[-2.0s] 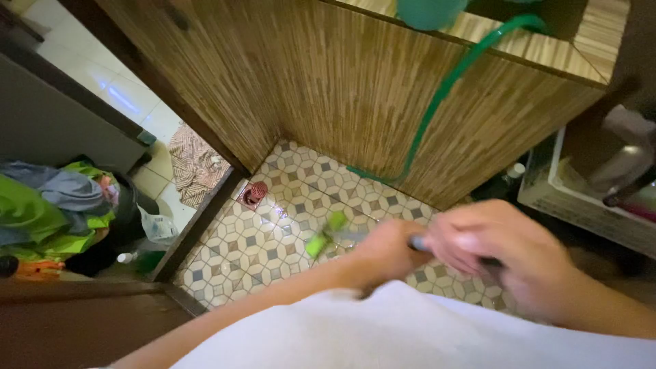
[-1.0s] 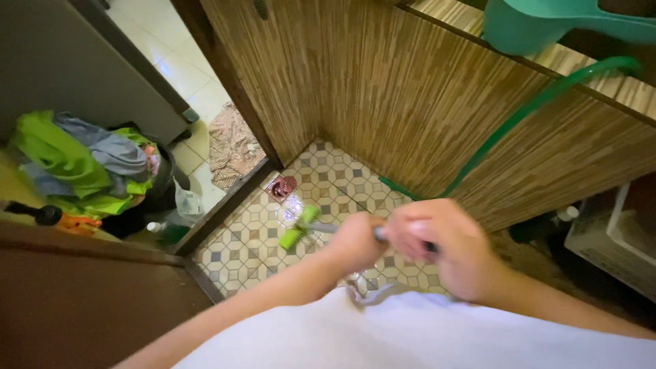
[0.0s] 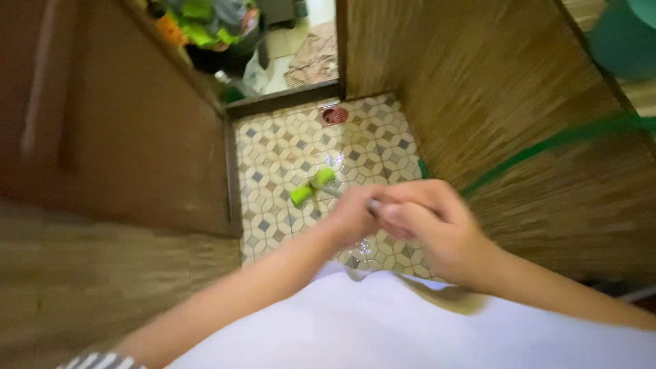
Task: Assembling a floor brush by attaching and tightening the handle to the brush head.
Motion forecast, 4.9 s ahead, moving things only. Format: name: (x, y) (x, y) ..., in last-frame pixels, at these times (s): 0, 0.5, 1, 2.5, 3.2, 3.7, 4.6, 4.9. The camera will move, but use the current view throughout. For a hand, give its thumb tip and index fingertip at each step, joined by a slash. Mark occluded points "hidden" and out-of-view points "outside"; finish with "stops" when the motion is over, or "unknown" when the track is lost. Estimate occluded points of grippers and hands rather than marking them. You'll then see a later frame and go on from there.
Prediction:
floor brush with green head and gray handle: (336, 193) (299, 262) outside outside outside outside outside outside
left hand: (387, 216)/(391, 207) (364, 243)/(366, 242) (406, 346)/(412, 352) outside outside outside (272, 350)/(278, 343) (294, 367)/outside
right hand: (393, 210)/(387, 219) (362, 270)/(384, 289) outside outside outside outside outside outside

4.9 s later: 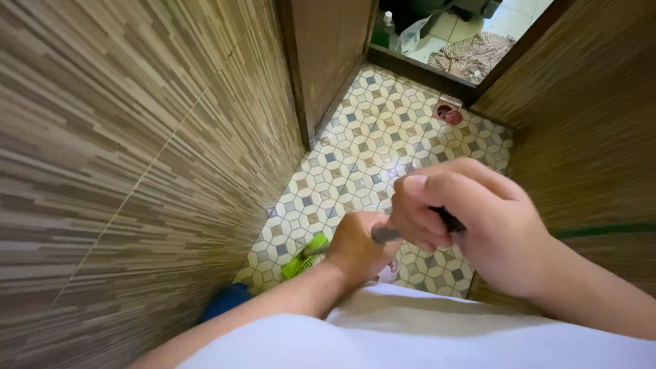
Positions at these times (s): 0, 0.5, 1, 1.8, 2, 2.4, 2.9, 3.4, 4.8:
floor brush with green head and gray handle: (320, 249) (384, 126) (413, 82) outside outside outside outside outside outside
left hand: (400, 232)/(393, 239) (416, 164)/(412, 162) (433, 131)/(427, 135) (494, 46)/(487, 50) (536, 24)/(520, 30) (507, 25)/(510, 22) outside outside (582, 12)/(586, 3)
right hand: (417, 179)/(449, 228) (430, 140)/(429, 158) (471, 109)/(479, 124) outside outside outside outside outside outside

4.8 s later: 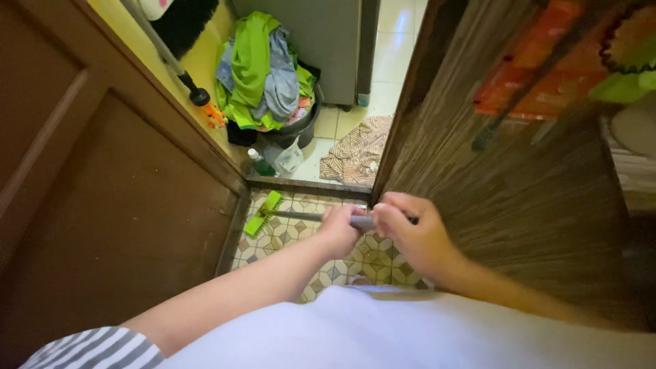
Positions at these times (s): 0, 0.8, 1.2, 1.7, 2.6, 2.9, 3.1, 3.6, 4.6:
floor brush with green head and gray handle: (310, 216) (358, 210) (356, 214) (338, 201) (212, 368) outside outside outside (222, 288)
left hand: (361, 233)/(363, 219) (431, 213)/(428, 210) (439, 219)/(430, 223) (415, 229)/(404, 232) outside outside outside outside (239, 278)/(232, 294)
right hand: (380, 211)/(383, 230) (472, 154)/(481, 184) (452, 163)/(468, 197) (411, 192)/(425, 214) outside outside outside outside outside

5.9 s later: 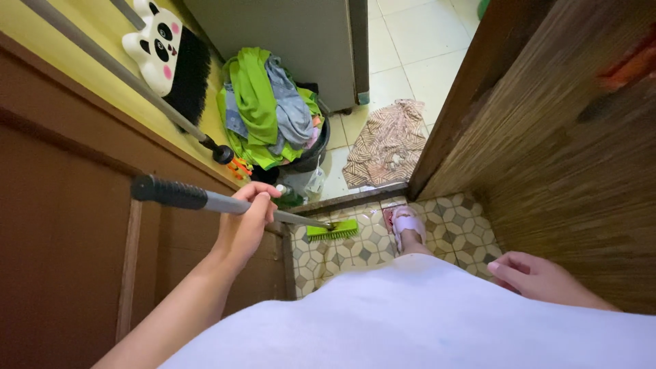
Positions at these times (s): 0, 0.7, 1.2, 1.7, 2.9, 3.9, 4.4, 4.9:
floor brush with green head and gray handle: (275, 214) (295, 211) (386, 213) (461, 284) (507, 307) (477, 297) (515, 321) (520, 323)
left hand: (269, 196)/(277, 197) (290, 190)/(299, 194) (405, 225)/(389, 231) (509, 306)/(516, 294) (543, 342)/(551, 337) (511, 326)/(525, 319) (537, 342)/(562, 321) (553, 359)/(569, 358)
right hand: (488, 267)/(496, 279) (491, 267)/(497, 280) (542, 229)/(482, 231) outside outside outside outside outside

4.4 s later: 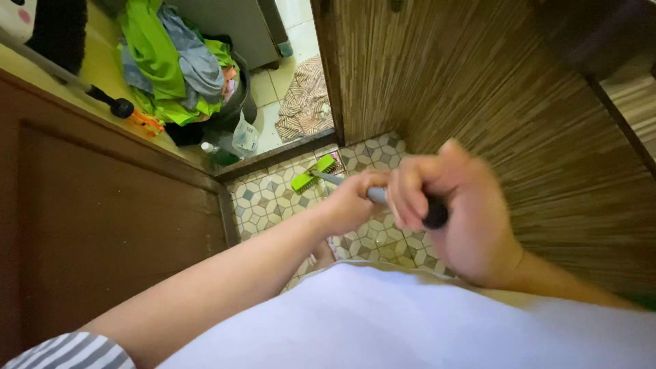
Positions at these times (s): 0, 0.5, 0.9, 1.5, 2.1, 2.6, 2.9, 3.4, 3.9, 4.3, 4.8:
floor brush with green head and gray handle: (336, 180) (348, 185) (354, 184) (352, 180) (349, 181) (349, 189) (331, 179) (327, 172) (298, 181) (289, 123) (275, 113)
left hand: (390, 209)/(405, 186) (402, 217)/(413, 212) (403, 215)/(419, 204) (394, 213)/(411, 200) (397, 214)/(412, 203) (399, 217)/(407, 208) (379, 208)/(395, 195) (380, 188)/(390, 176) (366, 190)/(342, 144) (384, 157)/(371, 150) (353, 150)/(354, 151)
right hand: (452, 139)/(430, 210) (432, 166)/(441, 224) (435, 149)/(440, 217) (416, 158)/(426, 224) (424, 119)/(437, 199) (436, 127)/(450, 210) (402, 125)/(418, 185) (404, 84)/(422, 149) (420, 82)/(382, 128) (397, 20)/(394, 94) (349, 6)/(350, 80)

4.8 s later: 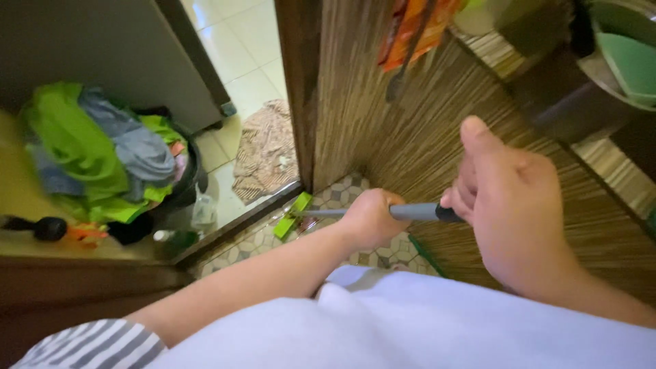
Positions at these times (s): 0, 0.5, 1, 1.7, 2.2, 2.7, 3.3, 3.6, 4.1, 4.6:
floor brush with green head and gray handle: (338, 212) (332, 221) (339, 219) (311, 240) (325, 239) (362, 243) (336, 245) (325, 250) (319, 252) (390, 240)
left hand: (406, 225)/(403, 223) (403, 240)/(397, 240) (415, 235)/(401, 238) (400, 249)/(391, 247) (411, 252)/(401, 250) (436, 273)/(423, 270) (400, 247)/(391, 250) (388, 256)/(382, 255) (388, 249)/(377, 248) (394, 248)/(386, 248)
right hand: (468, 129)/(484, 201) (470, 151)/(481, 218) (479, 143)/(491, 211) (473, 152)/(484, 204) (493, 157)/(501, 213) (515, 188)/(531, 266) (494, 194)/(496, 256) (478, 205)/(496, 268) (476, 171)/(501, 237) (500, 155)/(521, 223)

